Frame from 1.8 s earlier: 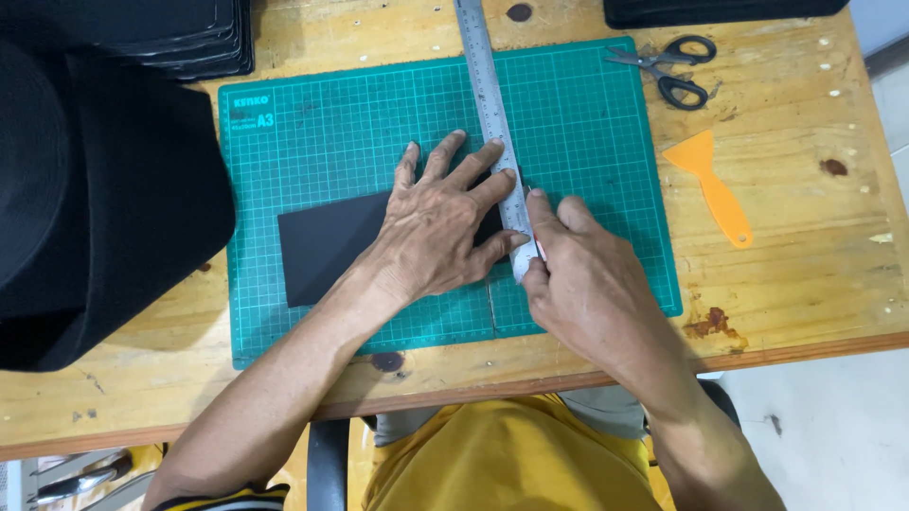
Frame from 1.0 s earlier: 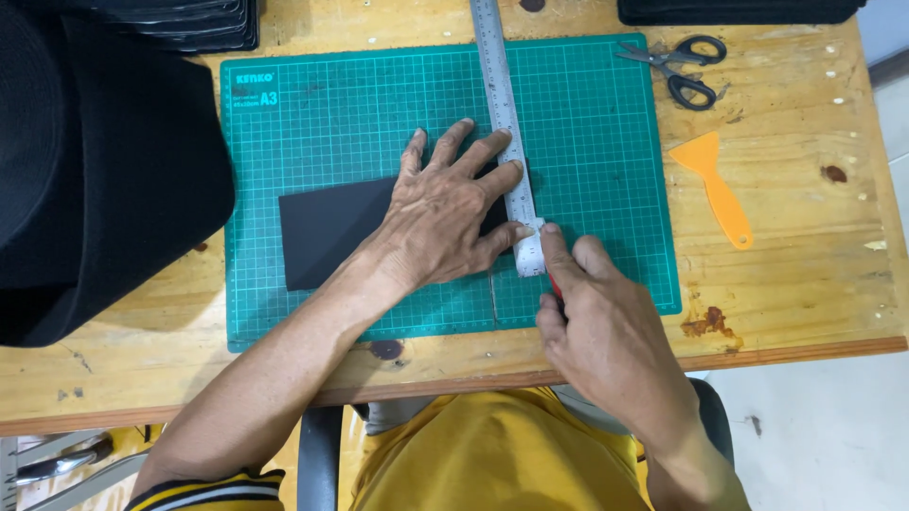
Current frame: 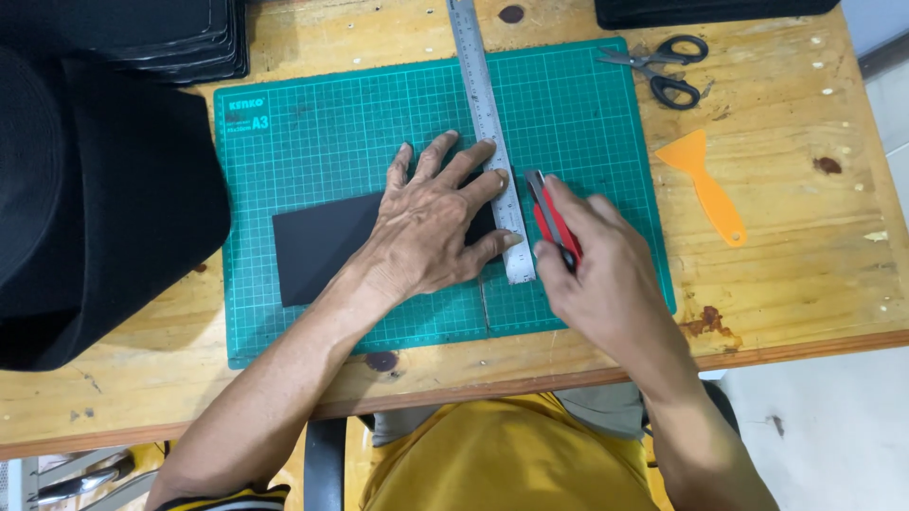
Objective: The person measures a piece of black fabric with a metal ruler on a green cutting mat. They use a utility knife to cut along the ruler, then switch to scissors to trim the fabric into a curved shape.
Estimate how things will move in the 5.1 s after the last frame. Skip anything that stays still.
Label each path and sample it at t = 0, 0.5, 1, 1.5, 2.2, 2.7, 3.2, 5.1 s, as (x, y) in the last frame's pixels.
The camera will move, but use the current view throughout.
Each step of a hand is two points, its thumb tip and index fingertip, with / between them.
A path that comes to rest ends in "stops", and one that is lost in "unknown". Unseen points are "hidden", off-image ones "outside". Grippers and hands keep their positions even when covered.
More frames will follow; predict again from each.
red utility knife: (554, 227) (536, 214) (534, 213) (538, 246) (543, 293) (548, 314) (606, 254) (638, 273)
left hand: (514, 240)/(505, 181) (513, 241)/(503, 188) (514, 240)/(504, 186) (503, 241)/(506, 177) (511, 240)/(504, 186) (511, 241)/(504, 186) (512, 240)/(501, 186) (511, 262)/(476, 153)
right hand: (541, 241)/(549, 177) (527, 227)/(534, 164) (525, 228)/(532, 165) (507, 235)/(520, 163) (533, 307)/(531, 229) (540, 326)/(537, 252) (592, 276)/(618, 205) outside

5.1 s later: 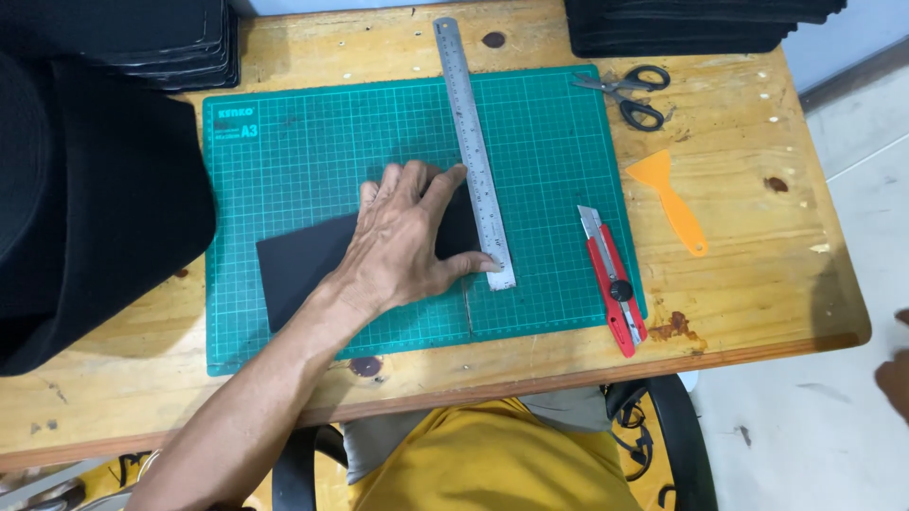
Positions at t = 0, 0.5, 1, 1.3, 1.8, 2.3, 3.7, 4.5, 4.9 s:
black fabric piece: (324, 258) (376, 301) (380, 258) (371, 255) (368, 237) (362, 236) (417, 94) (436, 109) (378, 67)
red utility knife: (612, 281) (590, 206) (624, 182) stops
black-handled scissors: (622, 92) (622, 92) (622, 92) (622, 92) (627, 92) (624, 86) (487, 86) (500, 85) (509, 71)
left hand: (494, 270)/(462, 166) (469, 259)/(450, 169) (426, 196)/(410, 192) (425, 187)/(407, 190) (408, 169)/(387, 173) (402, 168)/(383, 165) (454, 140)/(447, 122) (490, 187)/(473, 123) (425, 104)/(421, 97)
right hand: (873, 361)/(882, 307) (593, 235)/(583, 210) (478, 170)/(459, 177) (524, 137)/(518, 143) (636, 100)/(645, 77) (652, 121)/(657, 102) (471, 125)/(495, 101) (489, 122)/(510, 84) (483, 109)/(495, 106)

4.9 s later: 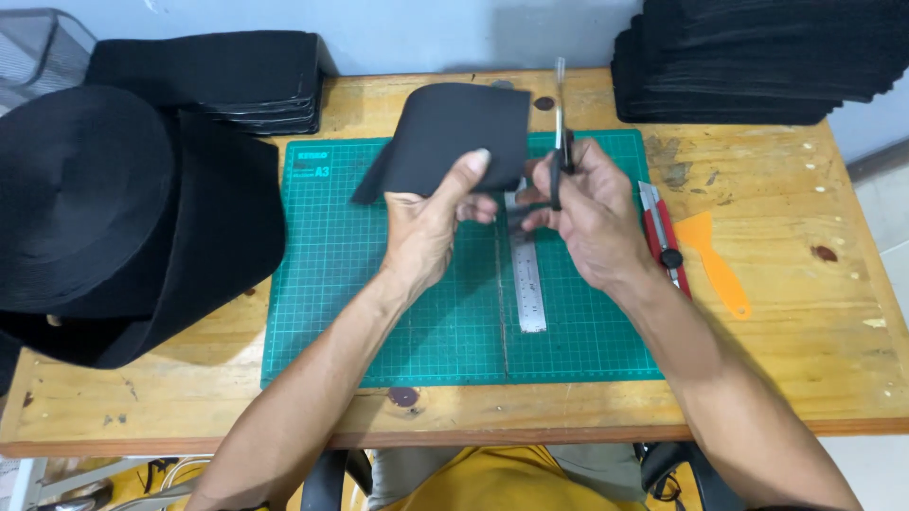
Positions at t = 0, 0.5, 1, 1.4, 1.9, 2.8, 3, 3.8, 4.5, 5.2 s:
black fabric piece: (443, 128) (430, 104) (487, 147) (473, 161) (398, 131) (422, 130) (425, 132) (444, 147) (452, 149) (456, 155)
black-handled scissors: (561, 139) (544, 183) (584, 143) (575, 152) (546, 192) (529, 200) (530, 199) (547, 186) (549, 187) (558, 181)
left hand: (482, 162)/(478, 155) (475, 124)/(455, 108) (527, 173)/(523, 155) (548, 188)/(542, 214) (490, 149)/(482, 143) (497, 153)/(494, 148) (500, 157)/(496, 151) (521, 184)/(512, 180) (524, 182)/(517, 183) (529, 195)/(523, 193)
right hand: (534, 169)/(545, 166) (525, 206)/(526, 222) (552, 184)/(582, 160) (546, 182)/(589, 152) (540, 213)/(536, 226) (522, 226)/(527, 245) (522, 226)/(528, 246) (531, 211)/(539, 237) (532, 211)/(537, 231) (536, 203)/(547, 232)

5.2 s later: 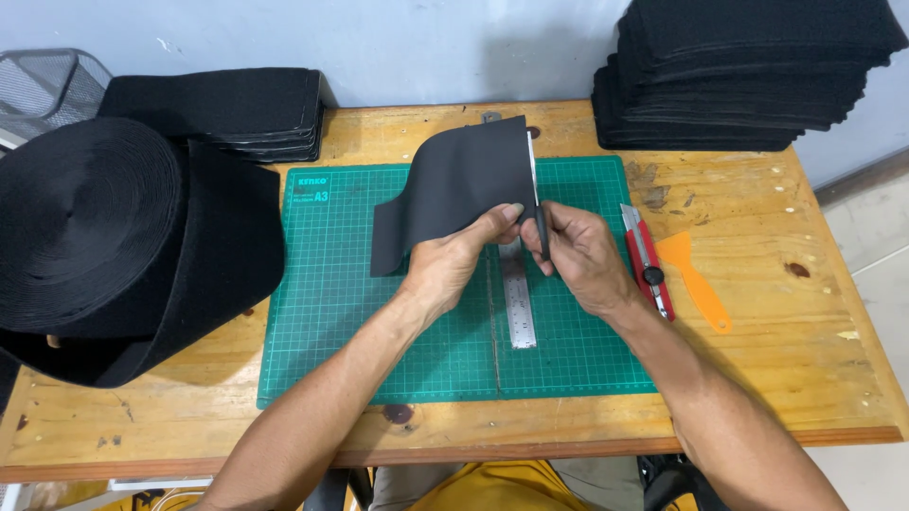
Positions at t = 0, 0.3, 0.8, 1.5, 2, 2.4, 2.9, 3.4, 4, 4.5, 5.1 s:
black fabric piece: (446, 180) (448, 183) (439, 175) (427, 169) (435, 172) (439, 174) (417, 165) (416, 164) (426, 167) (457, 234) (461, 270)
black-handled scissors: (538, 203) (540, 204) (542, 204) (531, 218) (527, 215) (530, 212) (519, 221) (520, 222) (532, 209) (580, 175) (543, 216)
left hand: (514, 216)/(509, 215) (517, 217)/(515, 222) (506, 205)/(503, 206) (494, 195)/(491, 193) (503, 202)/(500, 202) (507, 204)/(503, 205) (484, 185)/(483, 184) (482, 184)/(481, 181) (503, 189)/(484, 203) (564, 268)/(558, 300) (499, 229)/(505, 196)
right hand: (521, 224)/(533, 251) (524, 219)/(530, 248) (529, 218)/(529, 245) (518, 238)/(526, 258) (518, 237)/(527, 257) (518, 236)/(526, 256) (512, 247)/(521, 266) (514, 246)/(521, 268) (520, 229)/(524, 251) (552, 201)/(565, 199) (520, 249)/(530, 236)

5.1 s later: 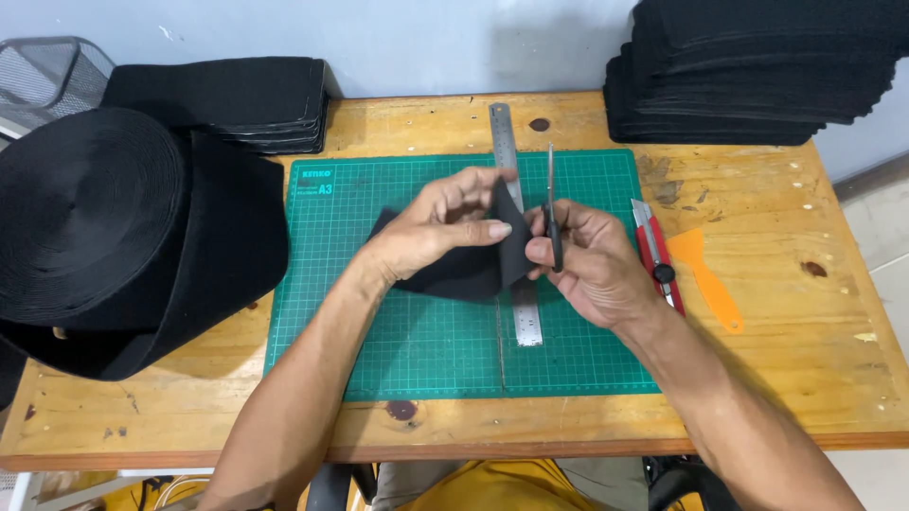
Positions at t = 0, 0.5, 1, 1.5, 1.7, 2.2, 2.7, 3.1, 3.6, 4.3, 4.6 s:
black fabric piece: (466, 267) (430, 256) (432, 261) (435, 265) (436, 267) (465, 273) (493, 213) (484, 169) (495, 166) (484, 215) (493, 233)
black-handled scissors: (551, 213) (531, 226) (515, 238) (515, 236) (515, 231) (548, 194) (619, 146) (632, 135) (649, 126) (591, 168) (543, 201)
left hand: (505, 225)/(513, 191) (469, 197)/(455, 208) (475, 202)/(463, 210) (481, 209)/(468, 220) (482, 210)/(471, 220) (492, 178)/(492, 212) (436, 248)/(435, 217) (389, 163)/(375, 122) (386, 166)/(381, 122) (420, 189)/(405, 131) (517, 273)/(509, 197)
right hand: (527, 246)/(537, 233) (522, 249)/(536, 265) (505, 268)/(522, 283) (507, 263)/(526, 280) (512, 254)/(525, 275) (529, 229)/(549, 206) (591, 175)/(627, 155) (603, 167)/(633, 151) (618, 160)/(652, 144) (568, 197)/(595, 174) (529, 234)/(551, 199)

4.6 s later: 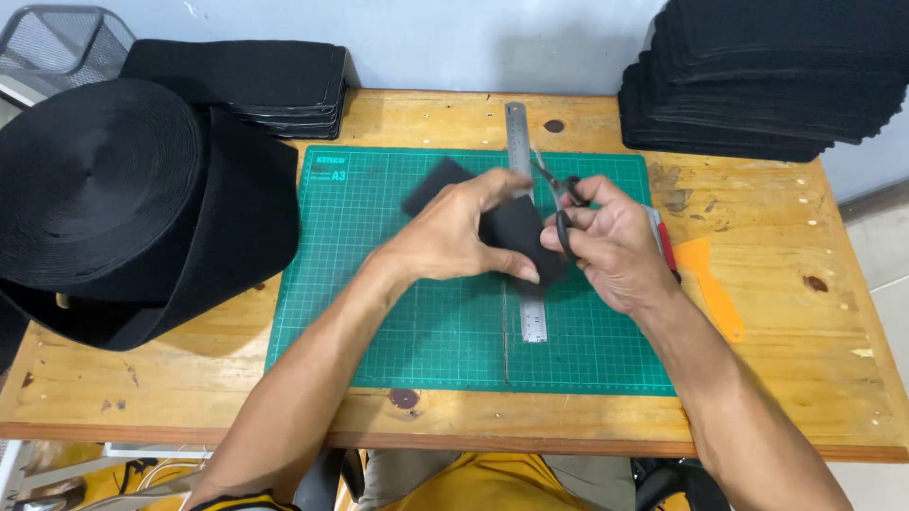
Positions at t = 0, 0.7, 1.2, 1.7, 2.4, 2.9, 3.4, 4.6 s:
black fabric piece: (508, 227) (493, 262) (450, 242) (437, 244) (429, 245) (461, 250) (474, 262) (477, 265)
metal ruler: (520, 163) (520, 163) (520, 163) (561, 190) (559, 198) stops
black-handled scissors: (560, 199) (602, 175) (523, 221) (554, 208) (712, 133) (562, 213) (538, 224) (537, 223)
left hand: (532, 267)/(527, 192) (530, 218)/(528, 206) (462, 155)/(457, 150) (457, 160)/(453, 157) (456, 168)/(448, 162) (491, 164)/(488, 166) (515, 174)/(518, 178) (509, 175)/(516, 182)
right hand: (544, 230)/(568, 197) (564, 205)/(576, 208) (525, 254)/(541, 210) (564, 243)/(578, 196) (658, 155)/(691, 160) (552, 236)/(556, 256) (525, 249)/(538, 269) (524, 251)/(534, 270)

